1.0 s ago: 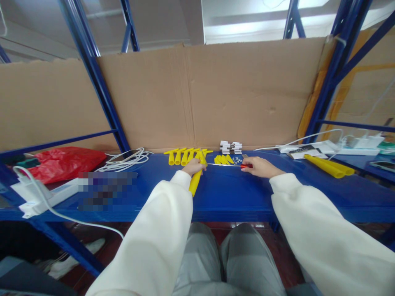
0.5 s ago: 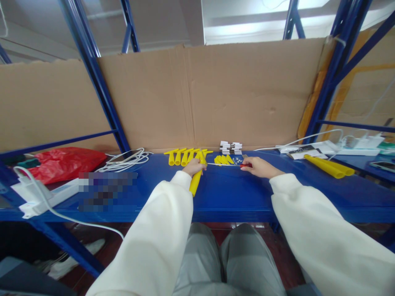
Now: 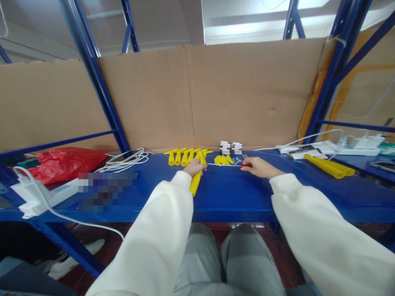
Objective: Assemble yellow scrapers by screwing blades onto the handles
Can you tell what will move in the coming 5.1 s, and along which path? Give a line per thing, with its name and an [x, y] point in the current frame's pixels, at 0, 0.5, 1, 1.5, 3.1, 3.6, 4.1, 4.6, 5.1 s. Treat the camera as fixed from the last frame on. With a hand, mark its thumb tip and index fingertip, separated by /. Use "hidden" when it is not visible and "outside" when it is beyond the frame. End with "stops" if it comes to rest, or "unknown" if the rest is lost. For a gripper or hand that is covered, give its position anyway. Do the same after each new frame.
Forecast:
yellow scraper handle: [197, 177] [198, 177] [197, 175] [197, 175] [200, 176] [208, 165] [211, 166] [213, 166] [214, 165]
left hand: [205, 169]/[207, 168] [207, 167]/[208, 166] [203, 163]/[205, 161] [206, 162]/[201, 156] [214, 163]/[217, 157] [212, 163]/[219, 157] [212, 167]/[220, 163] stops

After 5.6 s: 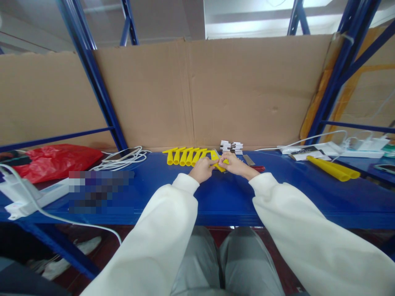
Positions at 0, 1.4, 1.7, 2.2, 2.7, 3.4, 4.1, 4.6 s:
yellow scraper handle: [214, 164] [204, 156] [204, 170] [205, 173] stops
left hand: [214, 166]/[219, 163] [211, 154]/[213, 145] [215, 155]/[210, 145] [216, 159]/[213, 150] [215, 159]/[212, 152] [219, 161]/[219, 153] [220, 161]/[223, 155] [221, 163]/[223, 154]
right hand: [219, 163]/[221, 166] [247, 157]/[244, 158] [244, 160]/[241, 161] [243, 162]/[240, 162] [239, 159]/[239, 162] [221, 154]/[223, 157] [218, 153]/[222, 153] [219, 154]/[221, 157]

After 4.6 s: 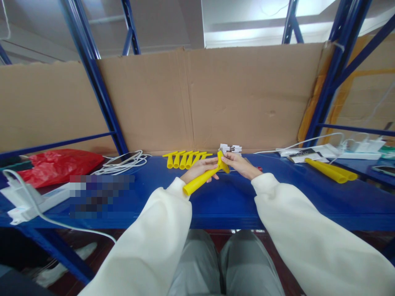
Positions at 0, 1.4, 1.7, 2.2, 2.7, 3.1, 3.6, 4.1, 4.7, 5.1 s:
yellow scraper handle: [204, 178] [197, 172] stops
red-handled screwdriver: [238, 171] [236, 170] [240, 166] [242, 164] [242, 164] [242, 164] [242, 164] [236, 162] stops
left hand: [220, 166]/[222, 158] [205, 161]/[204, 155] [204, 162]/[204, 155] [205, 162]/[204, 156] [205, 163]/[204, 156] [207, 163]/[205, 156] [208, 162]/[207, 155] [204, 164]/[203, 156] stops
right hand: [218, 157]/[221, 160] [238, 174]/[241, 172] [245, 170]/[248, 167] [242, 168]/[247, 165] [242, 168]/[246, 165] [243, 168]/[247, 165] [242, 168]/[248, 164] [242, 165]/[243, 166] stops

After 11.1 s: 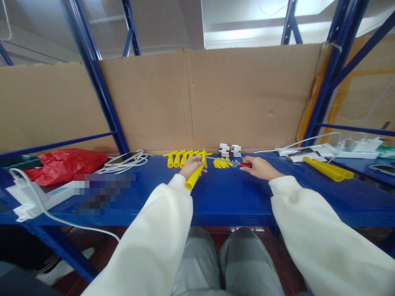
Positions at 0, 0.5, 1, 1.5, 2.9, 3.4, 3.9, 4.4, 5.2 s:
yellow scraper handle: [196, 173] [196, 174] [198, 170] [200, 169] [205, 170] [205, 170] [203, 169] [203, 169] [200, 162]
red-handled screwdriver: [235, 164] [236, 163] [237, 164] [240, 170] stops
black and white card sleeve: [230, 146] [230, 146] [230, 146] [230, 146] [230, 146] [230, 146] [230, 144] [229, 140] [224, 139]
left hand: [205, 162]/[204, 156] [205, 161]/[204, 155] [203, 161]/[205, 154] [204, 165]/[205, 156] [209, 163]/[207, 157] [208, 164]/[207, 157] [206, 164]/[206, 157] [206, 162]/[200, 154] [192, 152]/[194, 150]
right hand: [240, 167]/[243, 167] [241, 166]/[243, 167] [244, 167]/[246, 167] [246, 172]/[247, 172] [232, 147]/[238, 147] [235, 147]/[239, 147] [235, 142]/[237, 138] [236, 139]/[240, 135] [230, 144]/[233, 147]

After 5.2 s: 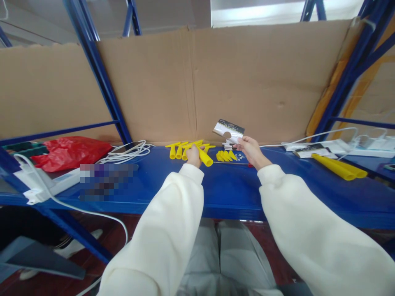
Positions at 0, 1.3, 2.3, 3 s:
yellow scraper handle: [202, 155] [222, 157] [228, 163] [230, 164]
black and white card sleeve: [229, 132] [214, 147] [217, 145] [216, 150]
left hand: [195, 144]/[196, 142] [209, 143]/[213, 139] [203, 140]/[207, 139] [210, 148]/[206, 145]
right hand: [235, 137]/[238, 140] [225, 144]/[229, 148] [227, 142]/[233, 145] [216, 156]/[224, 148]

